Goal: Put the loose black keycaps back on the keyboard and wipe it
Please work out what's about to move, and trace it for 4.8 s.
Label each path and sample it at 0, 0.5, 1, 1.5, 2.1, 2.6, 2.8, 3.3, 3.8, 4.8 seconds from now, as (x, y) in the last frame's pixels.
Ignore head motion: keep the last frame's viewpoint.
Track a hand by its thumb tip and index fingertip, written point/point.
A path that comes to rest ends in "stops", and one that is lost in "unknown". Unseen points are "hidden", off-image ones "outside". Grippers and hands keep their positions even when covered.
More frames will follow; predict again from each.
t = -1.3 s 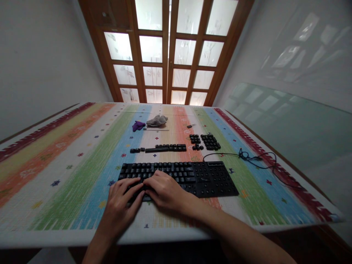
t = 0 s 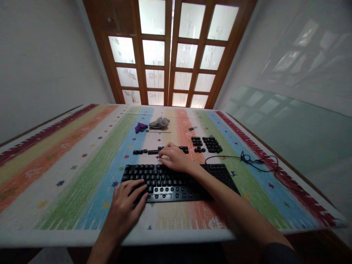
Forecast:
small black keycap: hidden (160, 144) (159, 144) (156, 155) (154, 189) hidden hidden hidden hidden hidden
small black keycap: (164, 148) (164, 148) (164, 148) (164, 148) (164, 148) (164, 148) (164, 148) (164, 148) (165, 147) (159, 184)
left hand: (144, 193)/(148, 187) (144, 194)/(148, 187) (143, 194)/(147, 187) (147, 198)/(151, 190) (147, 198)/(152, 190) (148, 202)/(155, 193) (149, 202)/(155, 193) (147, 201)/(153, 196) (151, 206)/(158, 195) (147, 199)/(153, 189)
right hand: (161, 159)/(159, 160) (160, 147)/(159, 148) (159, 147)/(157, 146) (157, 158)/(155, 154) (156, 192)/(154, 190) (156, 191)/(158, 195) (155, 192)/(157, 195) (153, 198)/(150, 190) (164, 148)/(163, 149) (162, 191)/(160, 187)

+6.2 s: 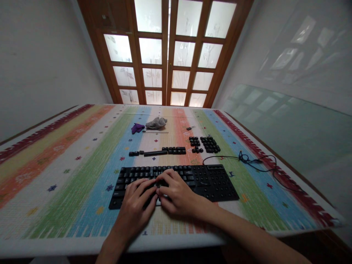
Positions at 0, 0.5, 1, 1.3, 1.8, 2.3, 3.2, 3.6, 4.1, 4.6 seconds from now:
small black keycap: (164, 149) (164, 149) (164, 148) (164, 148) (160, 146) (162, 189) (162, 191) stops
left hand: (154, 195)/(158, 190) (154, 197)/(160, 192) (157, 199)/(162, 195) (157, 198)/(161, 194) (156, 199)/(164, 188) (155, 202)/(164, 188) (154, 203)/(161, 196) (158, 208)/(164, 211) (159, 201)/(163, 184) (157, 195)/(162, 181)
right hand: (160, 199)/(159, 198) (164, 172)/(163, 174) (166, 149)/(165, 151) (165, 148)/(165, 149) (161, 147)/(159, 145) (165, 192)/(165, 191) (164, 199)/(164, 198) (163, 200)/(165, 200) (176, 162)/(176, 165) (169, 148)/(168, 149)

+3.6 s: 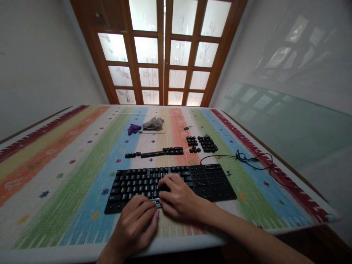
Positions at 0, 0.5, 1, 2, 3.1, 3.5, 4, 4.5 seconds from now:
small black keycap: (164, 150) (164, 150) (164, 149) (162, 148) (165, 194) stops
left hand: (155, 211)/(161, 213) (156, 203)/(160, 186) (154, 198)/(159, 183) (156, 194)/(159, 181) (160, 195)/(162, 178) (159, 197)/(163, 182) stops
right hand: (161, 202)/(162, 202) (173, 162)/(173, 165) (166, 148)/(165, 149) (163, 149)/(162, 149) (169, 196)/(166, 199) (169, 197)/(167, 201) (169, 197)/(166, 198) (167, 199)/(169, 201)

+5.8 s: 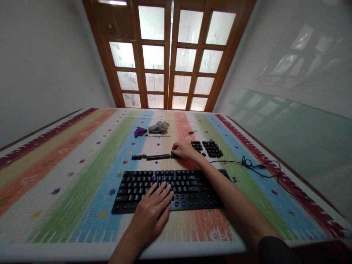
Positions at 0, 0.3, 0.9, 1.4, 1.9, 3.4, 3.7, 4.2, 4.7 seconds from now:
small black keycap: (173, 152) (172, 149) (180, 193) (176, 198) (176, 197) hidden (177, 197) hidden hidden
small black keycap: (177, 152) (177, 152) (177, 152) (177, 152) (177, 152) (177, 155) (183, 195) stops
left hand: (167, 205)/(177, 194) (167, 205)/(177, 194) (168, 204)/(174, 189) (167, 205)/(176, 196) (168, 205)/(176, 197) (170, 209)/(181, 197) (170, 205)/(178, 196) (177, 204)/(184, 196) (176, 206)/(184, 198)
right hand: (174, 151)/(173, 152) (174, 150)/(172, 148) (182, 193)/(182, 192) (180, 199)/(176, 201) (180, 201)/(176, 201) (178, 158)/(178, 158) (187, 198)/(184, 196) (187, 199)/(180, 200) (187, 199)/(181, 200)

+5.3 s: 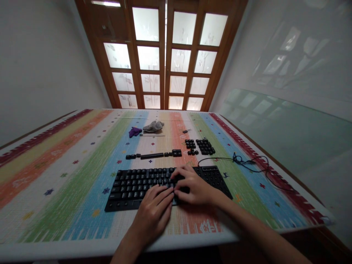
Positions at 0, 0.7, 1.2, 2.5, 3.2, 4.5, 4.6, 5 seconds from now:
long black shift keycap: (177, 151) (176, 150) (176, 150) (186, 190) (185, 191) stops
black modifier keycap: (128, 157) (128, 157) (128, 157) (128, 157) (128, 157) (125, 156) (122, 160) (112, 199)
left hand: (169, 203)/(178, 195) (170, 205)/(180, 198) (170, 206)/(180, 199) (178, 198)/(184, 192) (181, 200)/(185, 194) (129, 157)/(128, 157) (126, 162)/(125, 161) (111, 204)/(113, 194)
right hand: (176, 191)/(177, 193) (180, 151)/(177, 152) (178, 150)/(176, 149) (191, 192)/(184, 194) (187, 200)/(183, 201) (190, 199)/(185, 199) stops

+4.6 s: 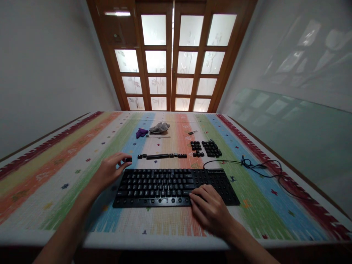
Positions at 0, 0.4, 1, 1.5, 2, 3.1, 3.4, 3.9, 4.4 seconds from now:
black modifier keycap: (129, 160) (119, 196) (118, 203) (119, 203) hidden hidden hidden hidden hidden
black modifier keycap: (140, 156) (140, 156) (140, 156) (140, 156) (140, 157) (122, 199) (123, 201) hidden hidden
left hand: (132, 162)/(131, 161) (118, 200)/(120, 192) (116, 206)/(121, 199) (120, 206)/(123, 198) (119, 204)/(122, 198) (118, 207)/(120, 194) (118, 208)/(121, 196) stops
right hand: (194, 202)/(189, 200) (194, 201)/(189, 200) (193, 199)/(189, 199) (164, 183)/(163, 185) (140, 159)/(139, 156) (121, 207)/(125, 204) (122, 204)/(127, 205) (121, 208)/(126, 210) (123, 212)/(124, 203)

